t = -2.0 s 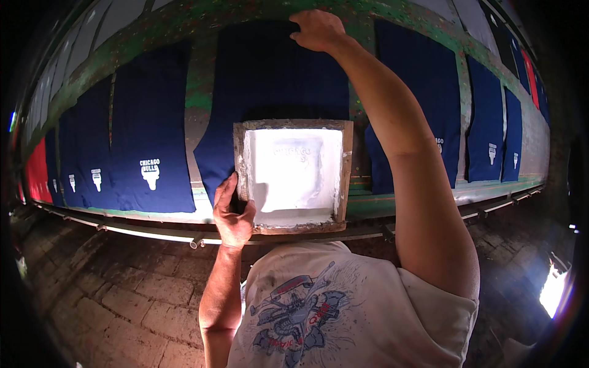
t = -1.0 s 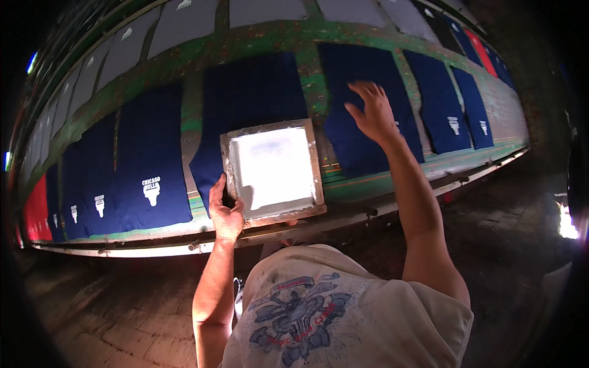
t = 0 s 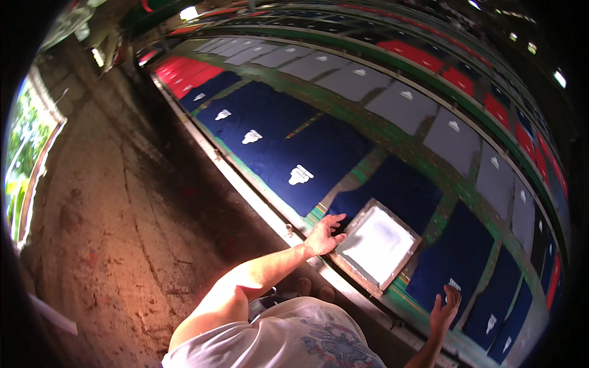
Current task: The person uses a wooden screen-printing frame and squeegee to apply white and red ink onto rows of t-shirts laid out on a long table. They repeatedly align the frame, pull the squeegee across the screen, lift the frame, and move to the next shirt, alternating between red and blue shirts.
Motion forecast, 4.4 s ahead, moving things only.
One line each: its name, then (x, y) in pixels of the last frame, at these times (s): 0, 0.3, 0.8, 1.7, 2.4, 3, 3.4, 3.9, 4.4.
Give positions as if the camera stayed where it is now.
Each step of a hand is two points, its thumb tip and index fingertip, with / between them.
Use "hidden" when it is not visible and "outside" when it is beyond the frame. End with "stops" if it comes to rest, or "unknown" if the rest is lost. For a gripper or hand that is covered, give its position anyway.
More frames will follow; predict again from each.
left hand: (345, 235)/(343, 215) (277, 207)/(274, 195) (202, 178)/(200, 173) (207, 208)/(205, 204) (189, 169)/(188, 169) (183, 153)/(185, 151) (184, 142)/(185, 143) (177, 135)/(176, 136) (171, 129)/(173, 130)
right hand: (439, 297)/(445, 288) (424, 256)/(428, 247) (338, 227)/(339, 214) (288, 157)/(287, 149) (223, 131)/(222, 125) (221, 105)/(219, 99) (209, 103)/(209, 98) (197, 98)/(197, 96) (201, 90)/(202, 87)

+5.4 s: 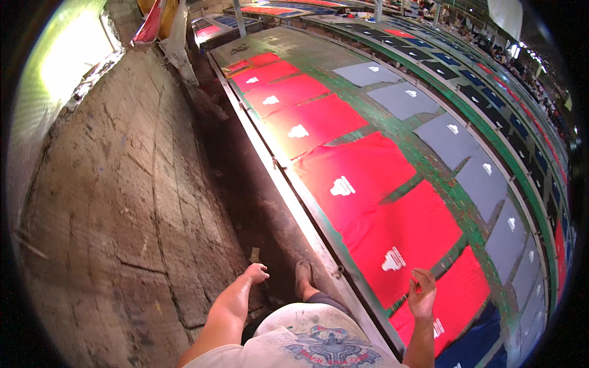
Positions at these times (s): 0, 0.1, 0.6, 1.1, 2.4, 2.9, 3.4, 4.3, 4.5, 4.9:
wooden squeegee: hidden hidden (226, 70) (226, 70) (226, 70) (228, 70) (246, 64) (227, 75) stops
left hand: (269, 278)/(267, 270) (264, 266)/(261, 258) (240, 226)/(239, 220) (230, 177)/(230, 174) (233, 67)/(236, 63) (235, 70)/(238, 68) stops
right hand: (412, 283)/(413, 275) (404, 262)/(404, 254) (355, 190)/(354, 180) (292, 137)/(290, 129) (250, 72)/(250, 67) (223, 79)/(226, 72) (247, 67)/(248, 64) (223, 77)/(226, 73) (226, 72)/(230, 69) (259, 61)/(263, 62)

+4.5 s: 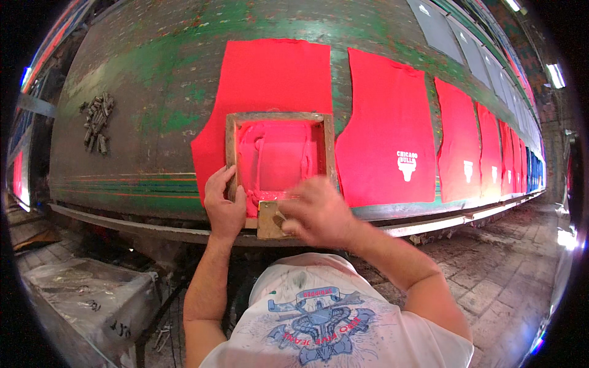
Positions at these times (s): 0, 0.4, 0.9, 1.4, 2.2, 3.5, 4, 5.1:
wooden screen frame with red ink: (280, 168) (281, 169) (280, 168) (280, 167) (182, 173) (397, 167) stops
wooden squeegee: (277, 219) (282, 220) (282, 220) (282, 224) (198, 257) (394, 211) (392, 211) (401, 213)
left hand: (238, 188)/(233, 168) (239, 190)/(232, 171) (238, 192)/(238, 177) (238, 197)/(236, 190) (145, 229)/(139, 227) (366, 185)/(376, 180) (365, 185)/(371, 184) (358, 186)/(359, 173)
right hand: (291, 222)/(282, 201) (272, 91)/(272, 82) (286, 117)/(291, 102) (284, 116)/(290, 103) (284, 103)/(288, 96) (423, 206)/(426, 189) (421, 208)/(426, 188) (419, 232)/(427, 218)

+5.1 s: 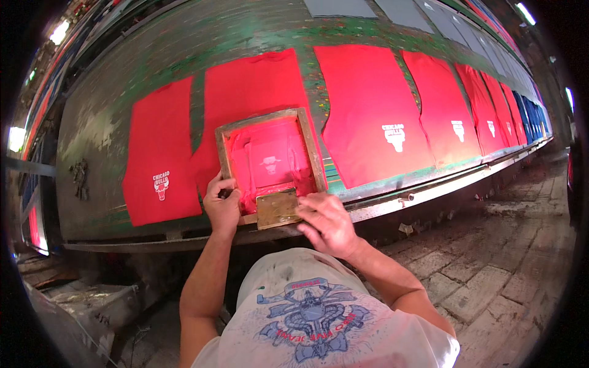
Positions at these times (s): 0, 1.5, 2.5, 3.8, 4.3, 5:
wooden squeegee: (278, 209) (286, 208) (276, 196) (279, 205) stops
left hand: (238, 189)/(232, 177) (242, 189)/(226, 168) (243, 189)/(227, 167) (236, 189)/(220, 167) (240, 189)/(226, 172) (233, 188)/(215, 172)
right hand: (304, 228)/(301, 210) (303, 222)/(288, 206) (294, 204)/(274, 194) (260, 125)/(261, 107) (242, 103)/(263, 110) (337, 85)/(331, 80)

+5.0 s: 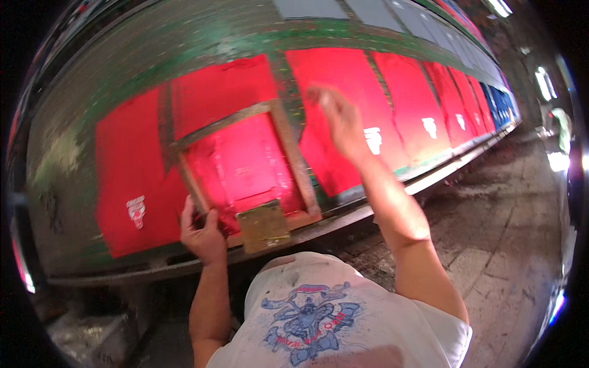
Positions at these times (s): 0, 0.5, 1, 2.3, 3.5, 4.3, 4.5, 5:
wooden screen frame with red ink: (247, 173) (306, 145) (363, 145) (363, 147) (361, 144) (350, 148) (348, 148) (354, 150)
wooden squeegee: (263, 227) (322, 197) (377, 183) (374, 183) (378, 172) stops
left hand: (213, 210)/(193, 196) (261, 184)/(242, 161) (334, 172)/(322, 151) (334, 173)/(322, 151) (336, 164)/(325, 147) (328, 173)/(313, 154) stops
right hand: (318, 98)/(309, 92) (369, 174)/(358, 157) (403, 166)/(398, 155) (399, 169)/(397, 155) (398, 178)/(384, 169) (385, 177)/(378, 167) (387, 170)/(374, 169) (384, 177)/(376, 169)

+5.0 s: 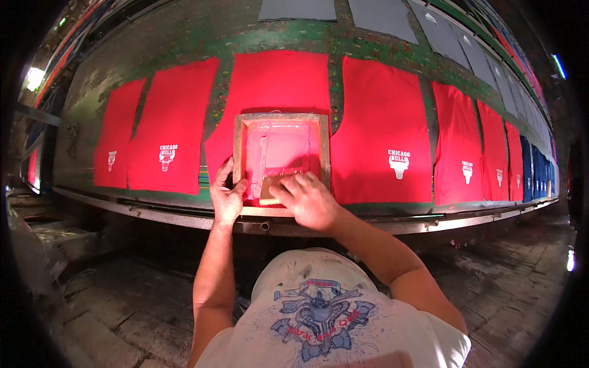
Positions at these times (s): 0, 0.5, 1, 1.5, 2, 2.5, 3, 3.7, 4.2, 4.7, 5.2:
wooden screen frame with red ink: (282, 164) (283, 165) (283, 164) (283, 161) (313, 150) (388, 166) stops
wooden squeegee: (278, 189) (280, 207) (280, 207) (282, 212) (314, 206) (390, 208) (391, 208) (391, 208) (390, 208) (394, 196) (396, 211)
left hand: (244, 180)/(234, 157) (245, 180)/(234, 158) (247, 182)/(246, 170) (244, 184)/(240, 178) (263, 173)/(260, 165) (349, 183)/(351, 178) (346, 185)/(347, 179) (346, 185)/(350, 179) (349, 185)/(353, 179) stops
right hand: (290, 203)/(276, 189) (284, 157)/(283, 133) (267, 102)/(285, 107) (297, 66)/(300, 66) (360, 201)/(368, 176) (419, 201)/(424, 178) (421, 202)/(425, 179) (422, 202)/(423, 182) (403, 224)/(399, 209) (411, 206)/(401, 194) (413, 224)/(405, 210)

